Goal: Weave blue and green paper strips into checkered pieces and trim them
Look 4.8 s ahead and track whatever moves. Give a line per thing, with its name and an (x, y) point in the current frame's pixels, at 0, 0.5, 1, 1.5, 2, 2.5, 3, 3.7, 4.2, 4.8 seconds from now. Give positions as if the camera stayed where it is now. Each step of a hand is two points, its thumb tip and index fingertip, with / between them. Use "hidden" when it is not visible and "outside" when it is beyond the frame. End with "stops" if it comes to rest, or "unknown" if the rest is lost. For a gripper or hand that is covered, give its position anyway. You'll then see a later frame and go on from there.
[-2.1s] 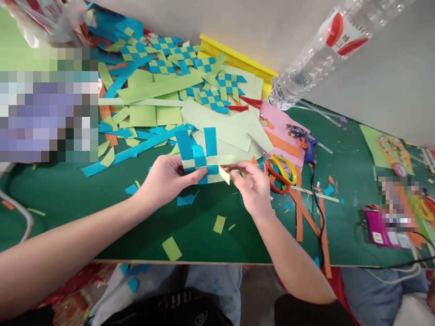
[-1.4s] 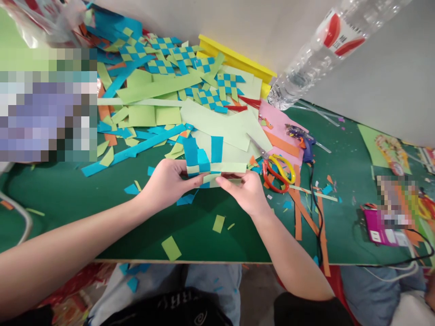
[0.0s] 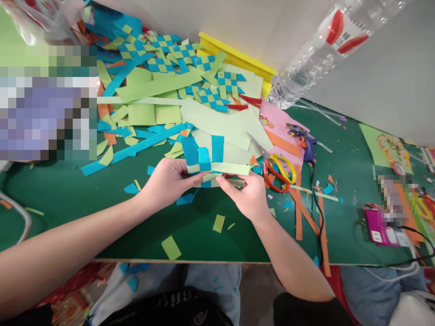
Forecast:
left hand: (209, 175)/(190, 188) (211, 180)/(204, 185) (211, 178)/(202, 183) (211, 181)/(204, 186) (210, 180)/(208, 180) (210, 179)/(209, 180) (211, 177)/(203, 182) (212, 178)/(198, 190) (214, 179)/(204, 185) (211, 176)/(203, 182)
right hand: (218, 179)/(219, 179) (210, 190)/(217, 178) (224, 180)/(232, 195) (217, 184)/(217, 182) (219, 180)/(219, 184) (219, 181)/(220, 185) (220, 178)/(221, 178) (221, 177)/(221, 180) (223, 176)/(222, 180) (217, 179)/(215, 175)

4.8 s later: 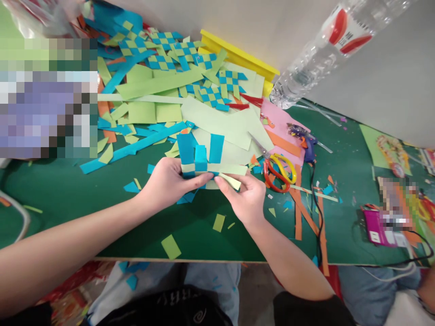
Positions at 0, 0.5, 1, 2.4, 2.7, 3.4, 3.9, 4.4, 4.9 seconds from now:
blue and green woven paper piece: (203, 168) (195, 159) (203, 169) (208, 169) (208, 168) (208, 163) (208, 176) (214, 169) (215, 167)
left hand: (212, 175)/(204, 181) (204, 165)/(197, 174) (211, 176)/(205, 182) (213, 177)/(207, 180) (211, 176)/(208, 178) (204, 171)/(204, 172) (199, 174)/(202, 180) (201, 166)/(200, 139) (203, 161)/(204, 153)
right hand: (218, 178)/(216, 174) (239, 172)/(227, 163) (215, 181)/(217, 179) (220, 178)/(221, 181) (219, 179)/(221, 179) (229, 178)/(254, 145) (218, 187)/(210, 185) (224, 181)/(217, 177) (225, 180)/(218, 173)

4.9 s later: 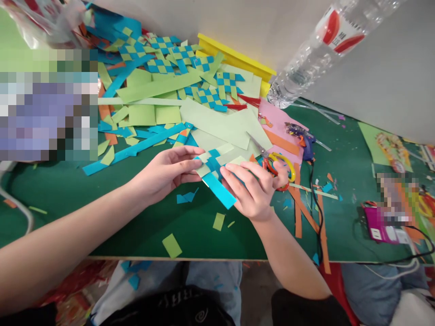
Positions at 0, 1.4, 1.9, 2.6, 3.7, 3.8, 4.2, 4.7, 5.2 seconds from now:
blue and green woven paper piece: (213, 166) (198, 142) (189, 137) (184, 133) (199, 149) (199, 150) (199, 151) (200, 152) (196, 147)
scissors with red and yellow handles: (270, 159) (270, 159) (268, 156) (275, 152) (236, 166) (237, 166) (236, 167) (236, 167) (260, 148)
pale green paper sheet: (235, 146) (235, 146) (235, 146) (235, 146) (237, 127) (237, 127) (236, 128) (228, 139) (226, 142)
left hand: (201, 160)/(202, 153) (194, 148)/(191, 159) (183, 135)/(184, 144) (180, 134)/(178, 139) (194, 147)/(190, 152) (194, 147)/(188, 153) (194, 148)/(189, 154) (194, 147)/(189, 156) (190, 142)/(187, 149)
right hand: (224, 178)/(216, 172) (250, 165)/(251, 144) (275, 163)/(279, 159) (274, 167)/(288, 154) (245, 176)/(246, 158) (245, 176)/(246, 157) (247, 175)/(246, 161) (246, 175)/(245, 161) (261, 163)/(266, 148)

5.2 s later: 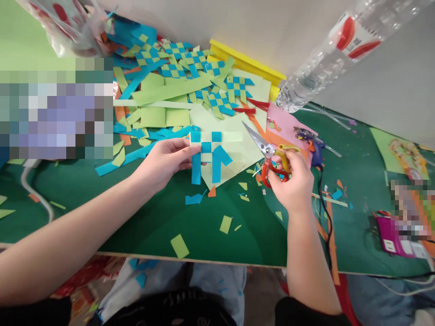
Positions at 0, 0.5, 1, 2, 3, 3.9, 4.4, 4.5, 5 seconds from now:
scissors with red and yellow handles: (271, 153) (287, 146) (287, 149) (254, 164) stops
left hand: (202, 146)/(198, 152) (201, 153)/(194, 156) (198, 153)/(202, 155) (199, 162)/(196, 165) (202, 171)/(203, 173) (205, 168)/(208, 175) stops
right hand: (270, 168)/(276, 153) (278, 163)/(290, 151) (276, 167)/(290, 148) (256, 179)/(262, 159) (259, 176)/(263, 161) (261, 174)/(264, 160) (260, 175)/(264, 160) stops

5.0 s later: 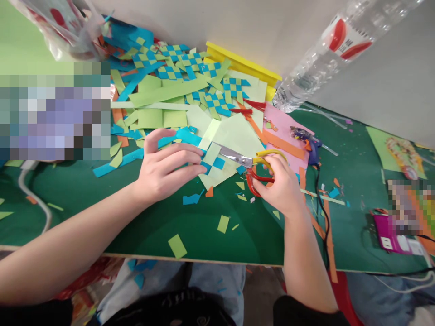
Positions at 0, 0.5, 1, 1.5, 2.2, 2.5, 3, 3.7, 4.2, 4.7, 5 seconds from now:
blue and green woven paper piece: (207, 157) (206, 156) (207, 158) (209, 161) (209, 161) (209, 161) (211, 173) (212, 173) (212, 175) stops
scissors with red and yellow handles: (249, 163) (249, 163) (248, 164) (248, 164) (255, 156) (271, 148) (257, 157) (262, 152) (252, 162) stops
left hand: (202, 166)/(201, 173) (202, 163)/(201, 171) (203, 169)/(202, 173) (204, 172)/(204, 179) (202, 171)/(204, 178) (202, 171)/(205, 178) (211, 192)/(214, 183) (216, 181)/(215, 164) (211, 176)/(210, 163) (210, 168)/(211, 166) (212, 168)/(213, 166)
right hand: (255, 177)/(258, 160) (254, 178)/(259, 160) (252, 180)/(256, 160) (253, 179)/(257, 159) (261, 172)/(264, 157) (268, 165)/(277, 153) (254, 176)/(266, 157) (260, 169)/(271, 153) (255, 179)/(260, 160) stops

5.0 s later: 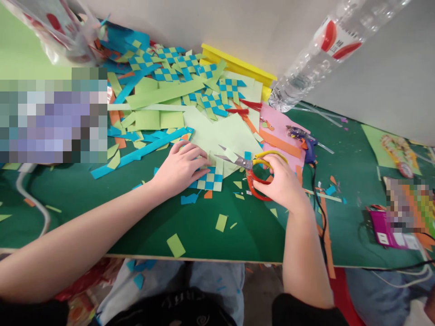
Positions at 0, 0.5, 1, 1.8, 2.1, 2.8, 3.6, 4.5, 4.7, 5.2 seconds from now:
scissors with red and yellow handles: (249, 164) (247, 169) (245, 170) (240, 169) (241, 169) (241, 170) (265, 149) (244, 168) stops
left hand: (209, 168)/(210, 165) (205, 161)/(206, 163) (198, 157)/(200, 158) (208, 175)/(202, 159) (208, 174)/(202, 159) (208, 174)/(203, 158) (192, 154)/(192, 152) (198, 155)/(199, 159) (199, 158)/(200, 161) (203, 161)/(200, 167)
right hand: (255, 179)/(255, 162) (255, 182)/(255, 167) (252, 183)/(253, 167) (250, 179)/(247, 165) (250, 179)/(247, 166) (252, 178)/(249, 167) (263, 165)/(276, 152) (250, 181)/(250, 165) stops

